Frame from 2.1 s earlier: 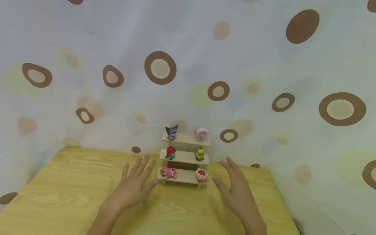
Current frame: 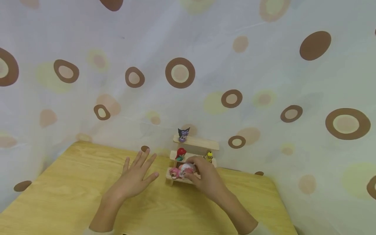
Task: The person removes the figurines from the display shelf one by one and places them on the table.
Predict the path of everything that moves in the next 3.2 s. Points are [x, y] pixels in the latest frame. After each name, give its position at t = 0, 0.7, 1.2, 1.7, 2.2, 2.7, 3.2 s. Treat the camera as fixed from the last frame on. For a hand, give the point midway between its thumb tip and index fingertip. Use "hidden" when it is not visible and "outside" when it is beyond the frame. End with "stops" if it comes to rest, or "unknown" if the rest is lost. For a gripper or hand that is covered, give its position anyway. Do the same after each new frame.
white and pink figurine: [187, 170] [173, 196] [172, 199] stops
right hand: [190, 167] [177, 191] [175, 193] [183, 180] [195, 161] [200, 136] [187, 131]

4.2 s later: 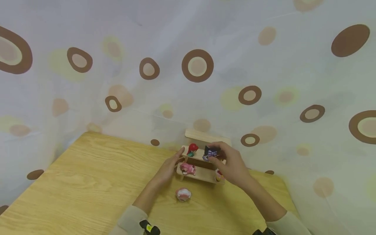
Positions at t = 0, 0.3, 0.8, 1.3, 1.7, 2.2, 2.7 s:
black and purple eared figurine: [211, 153] [213, 174] [205, 192] [203, 196] stops
right hand: [212, 151] [213, 172] [206, 188] [205, 192] [204, 187] [200, 157] [194, 145]

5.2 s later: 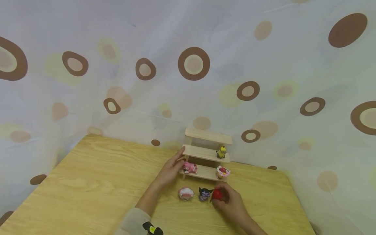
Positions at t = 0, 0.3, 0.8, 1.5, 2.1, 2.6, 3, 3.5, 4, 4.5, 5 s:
yellow minion figurine: [222, 152] [222, 152] [222, 152] [222, 152] [222, 152] [237, 161] [243, 184] [236, 199] [235, 201] [235, 201] hidden
right hand: [217, 192] [217, 192] [223, 189] [231, 155] [224, 150] [238, 159] [244, 181] [237, 197] [238, 189] [214, 169] [193, 166]

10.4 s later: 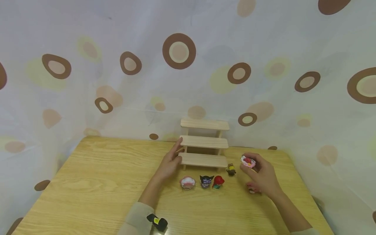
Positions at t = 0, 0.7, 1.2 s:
strawberry cake figurine: [248, 162] [277, 185] [276, 189]
right hand: [244, 159] [271, 178] [270, 183]

